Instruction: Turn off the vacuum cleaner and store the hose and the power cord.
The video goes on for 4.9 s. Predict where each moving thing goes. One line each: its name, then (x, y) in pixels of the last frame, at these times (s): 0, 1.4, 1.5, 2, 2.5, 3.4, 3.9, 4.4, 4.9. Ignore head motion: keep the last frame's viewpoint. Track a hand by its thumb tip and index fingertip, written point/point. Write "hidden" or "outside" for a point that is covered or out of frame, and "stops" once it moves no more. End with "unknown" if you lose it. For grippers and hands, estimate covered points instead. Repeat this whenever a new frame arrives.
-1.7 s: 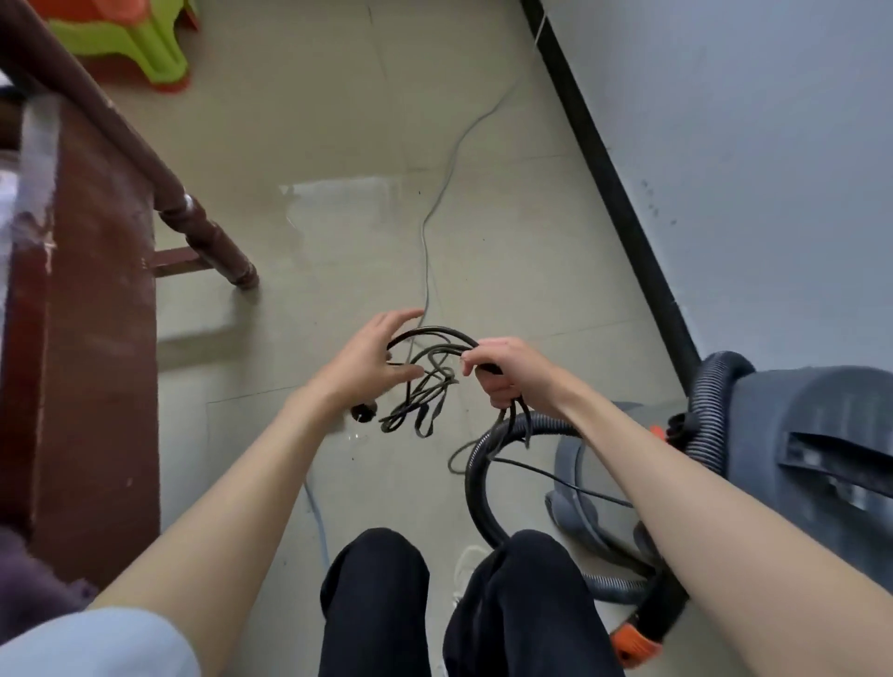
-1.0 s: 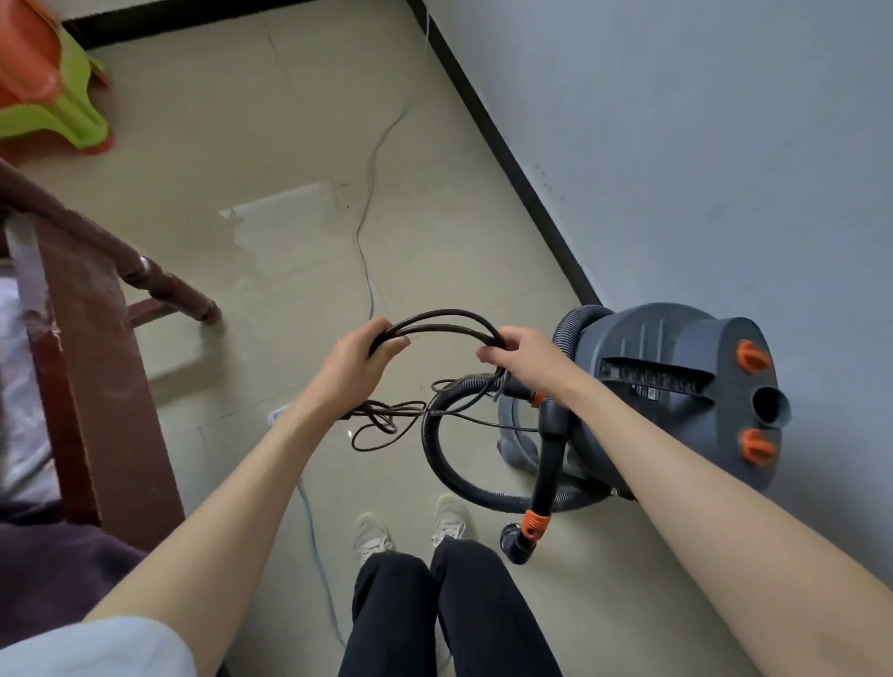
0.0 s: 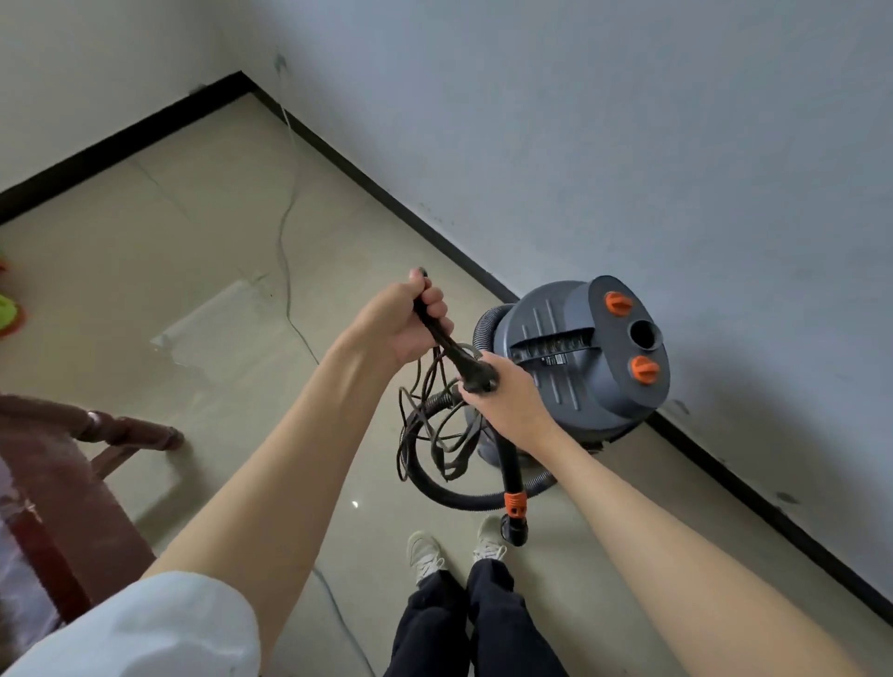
black power cord: (444, 380) (595, 313) (589, 318) (597, 312) (590, 323) (529, 316) (456, 273) (384, 224) (353, 185)
grey canister vacuum cleaner with hose: (569, 363) (569, 363) (569, 363) (569, 363) (564, 371) (536, 362) (468, 317) (410, 272) (382, 238)
left hand: (423, 274)/(429, 284) (555, 310)/(578, 307) (561, 323)/(582, 323) (600, 301)/(603, 310) (583, 323)/(561, 315) (497, 349)/(524, 305) (448, 283)/(442, 255) (374, 233)/(369, 210) (349, 198)/(338, 183)
right hand: (457, 384)/(466, 385) (634, 277)/(627, 268) (628, 286)/(618, 277) (607, 277)/(602, 264) (607, 325)/(611, 297) (555, 317)/(568, 292) (472, 272)/(490, 242) (402, 223)/(417, 192) (370, 184)/(375, 156)

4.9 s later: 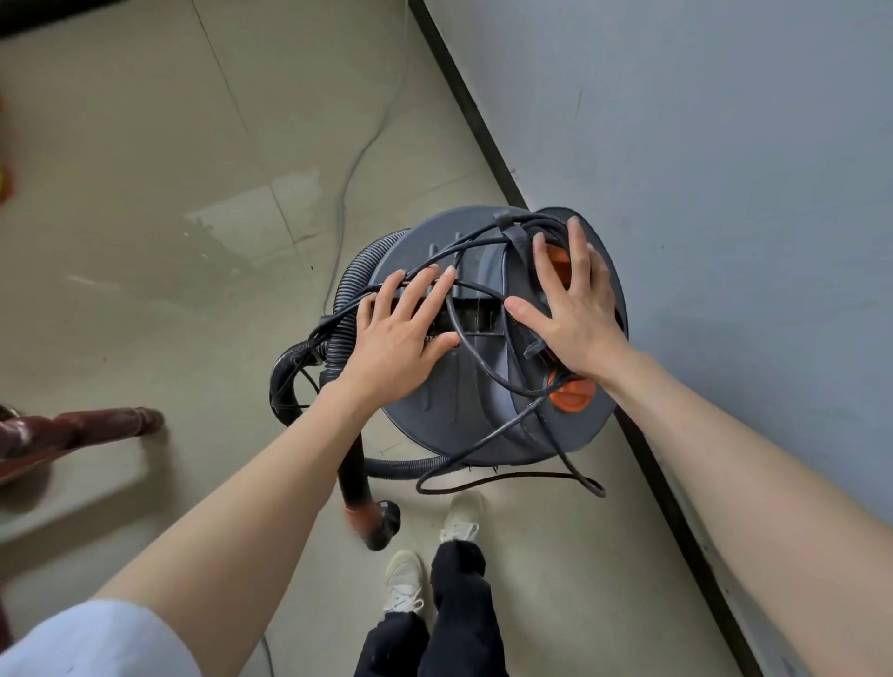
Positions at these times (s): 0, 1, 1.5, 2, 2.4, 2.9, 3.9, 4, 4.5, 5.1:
black power cord: (474, 290) (387, 199) (381, 196) (370, 186) (356, 155) (352, 158) (238, 100) (170, 77) outside outside
grey canister vacuum cleaner with hose: (486, 335) (416, 249) (410, 248) (408, 238) (397, 202) (393, 201) (282, 156) (223, 135) outside outside
left hand: (457, 333)/(447, 270) (382, 235)/(370, 199) (364, 190)/(361, 217) (356, 183)/(348, 213) (329, 158)/(327, 180) (332, 155)/(332, 187) (212, 97)/(224, 138) (138, 75)/(160, 117) outside outside
right hand: (507, 300)/(537, 234) (395, 218)/(420, 216) (377, 205)/(413, 224) (367, 186)/(399, 213) (349, 152)/(372, 157) (341, 161)/(375, 171) (215, 91)/(272, 135) (140, 66)/(210, 116) outside outside

